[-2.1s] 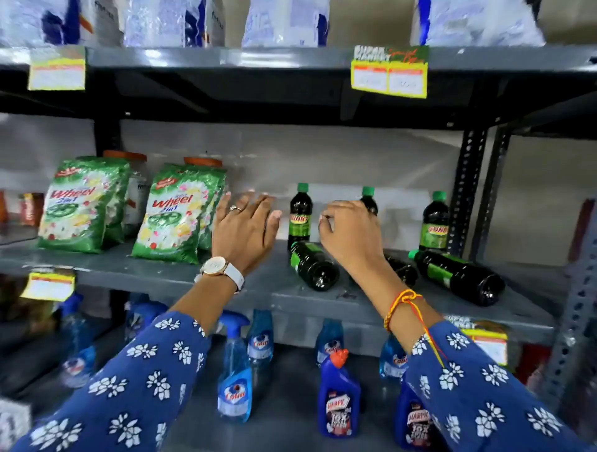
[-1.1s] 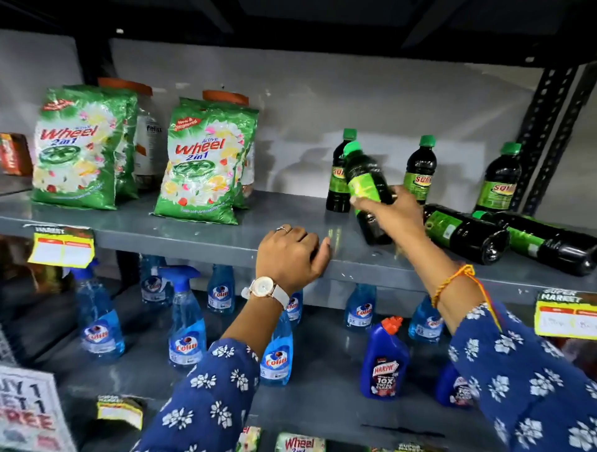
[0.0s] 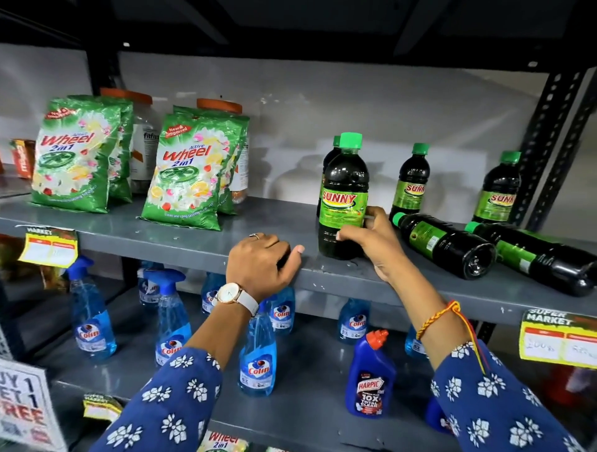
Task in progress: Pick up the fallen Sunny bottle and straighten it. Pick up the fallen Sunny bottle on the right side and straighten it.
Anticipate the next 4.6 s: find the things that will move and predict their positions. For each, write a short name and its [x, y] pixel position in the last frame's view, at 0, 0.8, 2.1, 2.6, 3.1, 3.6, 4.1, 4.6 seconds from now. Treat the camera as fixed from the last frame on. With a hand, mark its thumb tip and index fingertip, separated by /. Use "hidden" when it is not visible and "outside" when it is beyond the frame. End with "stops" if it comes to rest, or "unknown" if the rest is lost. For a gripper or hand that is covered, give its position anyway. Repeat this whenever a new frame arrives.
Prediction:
dark Sunny bottle with green cap: [442, 244] [442, 244] [420, 234] [450, 203] [452, 212] stops
left hand: [296, 242]/[279, 260] [297, 243]/[280, 259] [419, 249]/[387, 273] stops
right hand: [335, 233]/[353, 211] [330, 236]/[342, 217] [424, 241]/[446, 222] [436, 215]/[459, 202] [424, 237]/[465, 220] [439, 238]/[462, 219] [436, 241]/[454, 222] [442, 248]/[460, 227]

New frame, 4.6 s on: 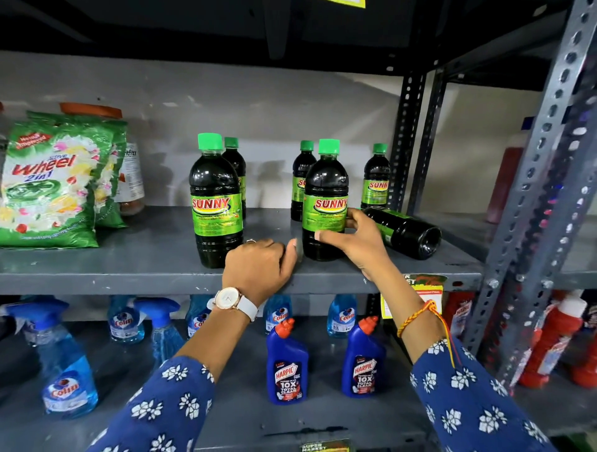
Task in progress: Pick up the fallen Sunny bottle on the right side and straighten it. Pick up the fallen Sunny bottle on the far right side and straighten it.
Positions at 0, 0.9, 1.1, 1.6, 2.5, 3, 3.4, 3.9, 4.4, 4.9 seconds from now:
dark Sunny bottle with green cap: [401, 231] [401, 231] [401, 231] [385, 223] [408, 203] [407, 203] [407, 202] [413, 206] [420, 209] [424, 208]
left hand: [291, 238]/[271, 266] [291, 239]/[271, 266] [295, 232]/[273, 260] [401, 255]/[382, 263] [397, 255]/[377, 267] [397, 255]/[377, 268] [396, 256]/[375, 269] [395, 256]/[376, 269] [395, 256]/[376, 270] [315, 229]/[300, 216]
right hand: [316, 234]/[330, 214] [315, 240]/[336, 219] [314, 241]/[336, 220] [379, 232]/[395, 215] [388, 233]/[417, 207] [396, 229]/[411, 210] [393, 222]/[417, 206] [399, 236]/[422, 213] [406, 241]/[428, 217] [356, 218]/[397, 180]

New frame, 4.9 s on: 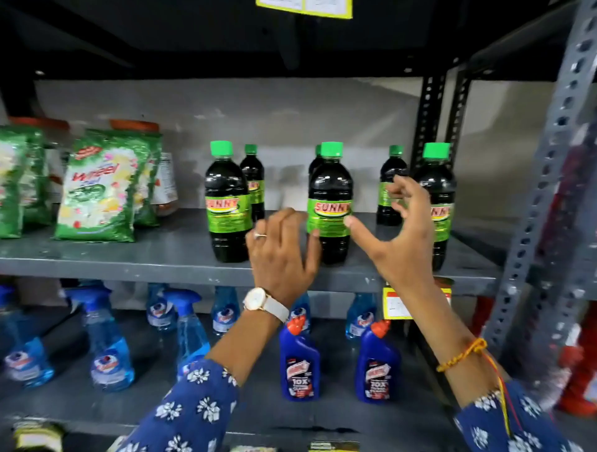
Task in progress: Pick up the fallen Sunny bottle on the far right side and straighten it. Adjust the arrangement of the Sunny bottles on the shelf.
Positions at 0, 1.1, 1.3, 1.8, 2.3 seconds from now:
left hand: [312, 226]/[300, 215] [253, 238]/[211, 225] [258, 236]/[190, 211] [355, 237]/[287, 205] [354, 244]/[306, 231]
right hand: [351, 216]/[393, 179] [302, 243]/[342, 221] [299, 242]/[348, 210] [396, 246]/[472, 217] [402, 251]/[431, 238]

